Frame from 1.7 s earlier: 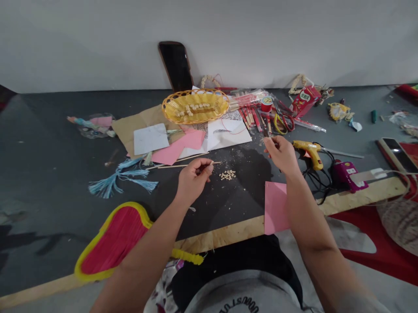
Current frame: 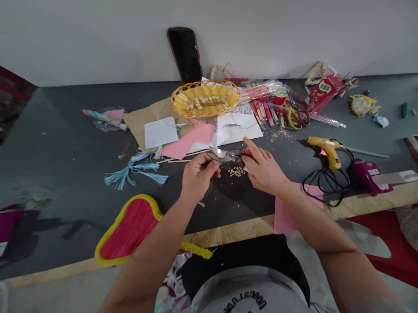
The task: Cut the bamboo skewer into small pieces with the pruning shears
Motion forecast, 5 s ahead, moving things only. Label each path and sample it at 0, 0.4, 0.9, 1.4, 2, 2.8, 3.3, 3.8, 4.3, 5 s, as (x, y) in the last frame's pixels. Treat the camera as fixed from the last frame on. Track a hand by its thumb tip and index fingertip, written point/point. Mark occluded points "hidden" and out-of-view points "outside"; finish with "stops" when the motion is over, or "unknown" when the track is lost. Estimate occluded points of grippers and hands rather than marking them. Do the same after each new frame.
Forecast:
right hand: (249, 169)/(240, 160) (246, 169)/(241, 150) (249, 169)/(240, 150) (250, 170)/(238, 148) (250, 171)/(237, 151) (250, 170)/(237, 149) (251, 169)/(239, 148) (251, 171)/(238, 149) (249, 171)/(236, 150) (250, 169)/(241, 150)

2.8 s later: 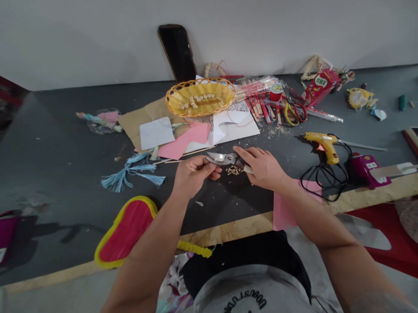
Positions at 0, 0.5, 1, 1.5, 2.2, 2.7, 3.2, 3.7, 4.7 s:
pruning shears with red and cream handles: (231, 159) (232, 156) (231, 159) (229, 160) (231, 156) (230, 156) (231, 157) (231, 159) (249, 138)
left hand: (220, 163)/(217, 167) (221, 160)/(218, 162) (220, 163)/(215, 168) (220, 164)/(215, 169) (218, 159)/(217, 161) (218, 159)/(218, 165) (219, 162)/(219, 166) (217, 162)/(219, 167) (210, 151)/(210, 156)
right hand: (247, 168)/(234, 148) (248, 167)/(236, 147) (248, 169)/(235, 147) (246, 169)/(233, 149) (247, 167)/(237, 148) (245, 167)/(239, 159) (246, 167)/(234, 147) (247, 171)/(233, 152) (246, 140)/(242, 127)

